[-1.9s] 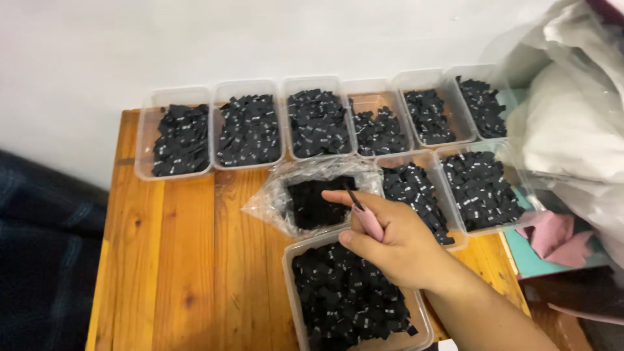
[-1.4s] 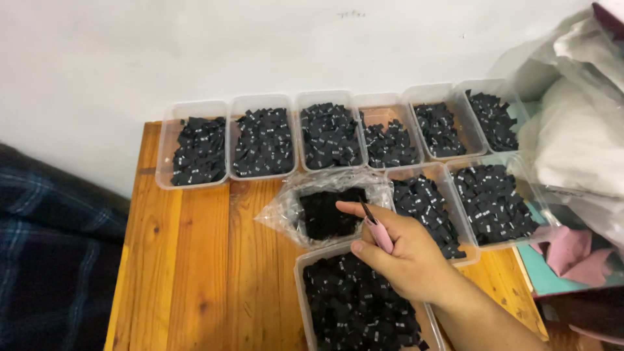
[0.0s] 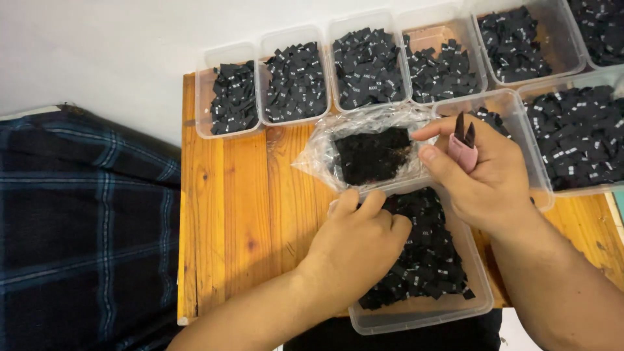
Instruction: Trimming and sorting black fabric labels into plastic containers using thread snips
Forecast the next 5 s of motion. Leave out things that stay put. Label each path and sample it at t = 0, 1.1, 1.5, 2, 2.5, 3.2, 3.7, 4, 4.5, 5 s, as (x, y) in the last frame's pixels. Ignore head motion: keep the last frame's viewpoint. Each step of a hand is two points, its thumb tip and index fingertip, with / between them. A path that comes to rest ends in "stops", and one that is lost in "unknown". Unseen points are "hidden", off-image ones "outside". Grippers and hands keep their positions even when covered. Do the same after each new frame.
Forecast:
pink thread snips: (463, 150) (439, 157) (459, 165) (424, 150) (428, 141) (423, 147) (426, 155) (429, 148) (431, 150) (419, 158)
black fabric label: hidden hidden (372, 171) (374, 165) (374, 162) (382, 160) (380, 163) (377, 162) (373, 164) (366, 158)
left hand: (381, 234)/(382, 241) (382, 197)/(386, 194) (380, 181)/(371, 158) (373, 176)/(362, 120) (369, 175)/(359, 137) (376, 161)/(376, 156) (376, 166)/(375, 160) (382, 176)/(372, 155) (371, 167)/(372, 158) (369, 166)/(361, 162)
right hand: (424, 148)/(419, 140) (421, 185)/(413, 140) (414, 171)/(407, 160) (386, 163)/(386, 168) (386, 150)/(388, 157) (393, 150)/(389, 156) (386, 160)/(386, 152) (392, 153)/(395, 159) (391, 155)/(389, 152) (384, 164)/(388, 169)

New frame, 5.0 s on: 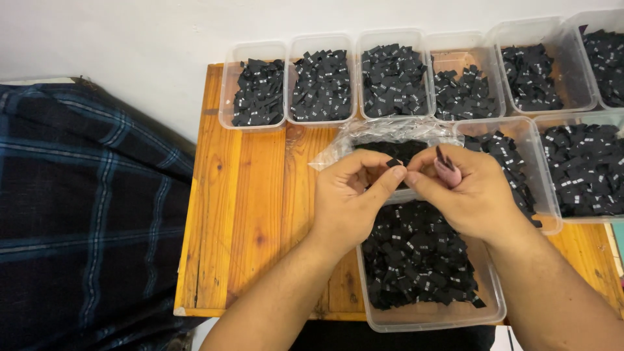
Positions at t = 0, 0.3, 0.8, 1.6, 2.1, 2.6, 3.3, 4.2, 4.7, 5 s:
pink thread snips: (447, 170) (460, 165) (458, 167) (457, 163) (424, 174) (414, 177) stops
black fabric label: (396, 164) (405, 173) (410, 172) (411, 172) (394, 161) (394, 166) (395, 168) stops
left hand: (401, 172)/(394, 167) (409, 180)/(398, 178) (406, 178)/(407, 174) (407, 180)/(406, 176) (392, 171)/(393, 165) (391, 171)/(395, 164) (395, 176)/(396, 167) (396, 179)/(399, 172) stops
right hand: (410, 173)/(414, 177) (420, 170)/(419, 164) (420, 172)/(416, 167) (421, 169)/(420, 173) (426, 175)/(414, 187) (413, 184)/(411, 187) (412, 186)/(413, 190) (414, 188)/(415, 193) (416, 187)/(419, 198) (416, 184)/(422, 198)

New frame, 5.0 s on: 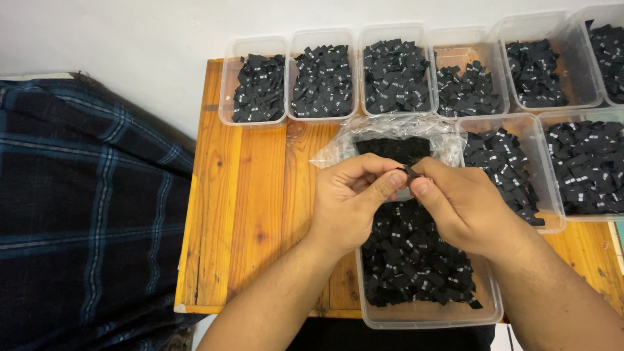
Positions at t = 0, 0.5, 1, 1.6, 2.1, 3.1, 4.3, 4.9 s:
pink thread snips: (418, 176) (420, 174) (423, 167) (442, 164) (454, 163) outside (511, 161) (499, 172)
black fabric label: (402, 170) (400, 165) (401, 162) (295, 100) (322, 119) hidden hidden hidden
left hand: (401, 178)/(402, 171) (399, 174)/(402, 166) (396, 170)/(400, 158) (299, 114)/(291, 94) (325, 126)/(324, 115) (404, 177)/(409, 167) (377, 229)/(384, 224) (394, 226)/(395, 231)
right hand: (419, 182)/(425, 196) (419, 182)/(420, 190) (422, 176)/(418, 178) (421, 172)/(420, 143) (425, 166)/(424, 149) outside (484, 146)/(478, 127) (470, 165)/(465, 140)

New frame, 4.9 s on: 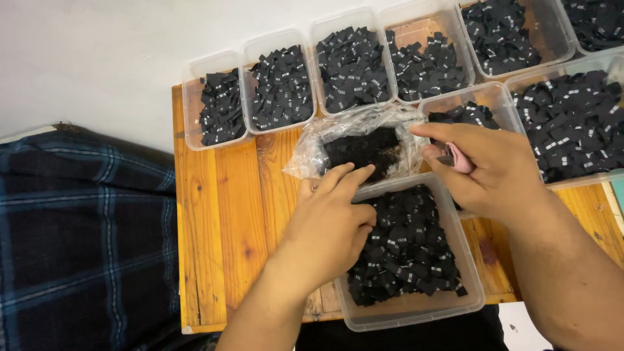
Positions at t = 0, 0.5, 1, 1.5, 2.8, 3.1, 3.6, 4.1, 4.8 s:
pink thread snips: (456, 158) (429, 213) (433, 192) (435, 183) (434, 185) (413, 178) (401, 185) stops
black fabric label: hidden hidden (394, 202) (387, 189) (386, 187) (353, 176) (358, 185) stops
left hand: (364, 227)/(368, 231) (370, 228)/(373, 225) (375, 229)/(371, 221) (376, 192)/(383, 186) (375, 192)/(378, 184) (355, 182)/(358, 182) (356, 188)/(361, 189) stops
right hand: (428, 154)/(417, 130) (405, 227)/(388, 202) (404, 201)/(406, 206) (401, 191)/(400, 192) (400, 185)/(399, 182) (415, 187)/(391, 172) (399, 196)/(393, 186) (399, 196)/(395, 186) (397, 194)/(397, 189)

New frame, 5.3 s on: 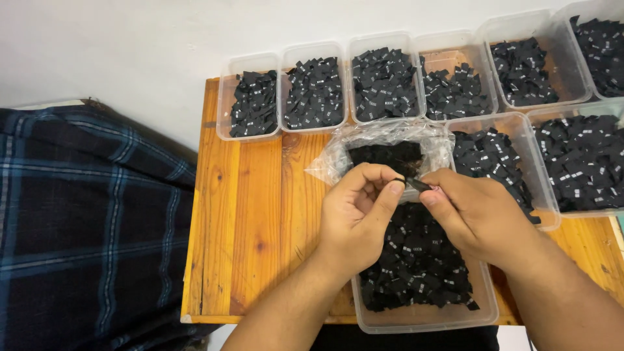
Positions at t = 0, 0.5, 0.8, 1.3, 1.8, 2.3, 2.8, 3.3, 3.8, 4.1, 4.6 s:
black fabric label: (399, 180) (396, 182) (397, 183) (399, 184) (399, 184) (402, 187) (403, 190) (402, 189) (402, 189) (404, 190) (407, 195)
left hand: (397, 185)/(399, 182) (395, 185)/(399, 186) (396, 187)/(400, 189) (398, 187)/(401, 191) (397, 188)/(400, 191) (402, 190)/(404, 194) (403, 192)/(406, 194) (402, 191)/(405, 195) (403, 193)/(405, 196) (403, 192)/(404, 196) (408, 196)/(408, 200)
right hand: (429, 195)/(424, 194) (427, 201)/(422, 196) (426, 201)/(423, 199) (426, 202)/(423, 200) (427, 200)/(430, 205) (426, 202)/(424, 201) (424, 202)/(426, 201) (423, 201)/(427, 200) (424, 202)/(434, 205) (429, 199)/(424, 196) (424, 206)/(426, 203)

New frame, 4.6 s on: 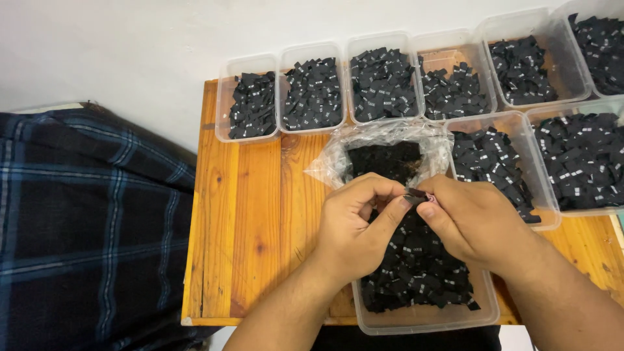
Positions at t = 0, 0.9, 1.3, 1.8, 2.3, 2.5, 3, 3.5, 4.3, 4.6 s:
pink thread snips: (427, 197) (426, 196) (425, 197) (430, 190) (440, 186) (435, 185) (452, 190) (462, 201) stops
black fabric label: (407, 196) (407, 197) (404, 198) (401, 190) (362, 163) (360, 163) (371, 177) (405, 189) (418, 199) (410, 193)
left hand: (407, 198)/(408, 201) (406, 197)/(410, 202) (406, 199)/(407, 203) (400, 193)/(402, 193) (362, 169)/(363, 161) (363, 169)/(361, 160) (374, 180)/(377, 172) (402, 196)/(397, 191) (419, 205)/(417, 192) (408, 198)/(408, 194)
right hand: (424, 207)/(426, 203) (425, 206)/(424, 203) (422, 208)/(424, 205) (430, 202)/(421, 190) (427, 196)/(430, 166) (426, 195)/(419, 163) (428, 194)/(434, 176) (425, 201)/(422, 186) (429, 203)/(430, 204) (434, 202)/(429, 190)

